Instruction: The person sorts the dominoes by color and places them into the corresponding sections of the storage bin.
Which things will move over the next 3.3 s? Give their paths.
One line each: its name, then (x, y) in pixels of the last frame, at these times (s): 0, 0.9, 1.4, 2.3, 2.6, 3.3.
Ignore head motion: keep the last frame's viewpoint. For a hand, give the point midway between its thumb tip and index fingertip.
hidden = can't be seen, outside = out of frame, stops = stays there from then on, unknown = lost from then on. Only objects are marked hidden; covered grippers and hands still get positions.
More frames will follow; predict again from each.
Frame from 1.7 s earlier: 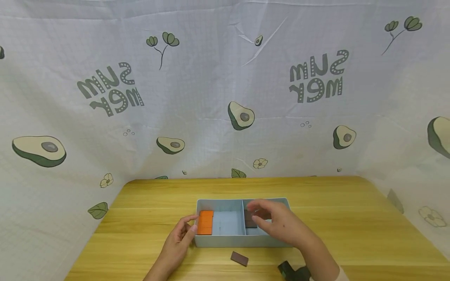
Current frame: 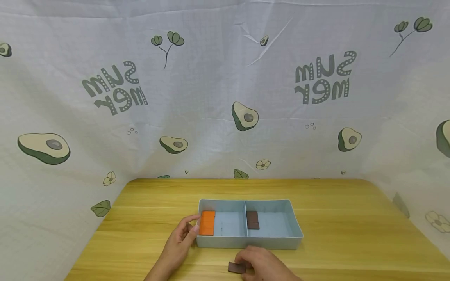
brown domino: (237, 268) (244, 259) (252, 238) (260, 220) (258, 227) (255, 231)
right hand: (247, 276) (253, 260) (262, 237) (272, 221) (270, 226) (268, 228)

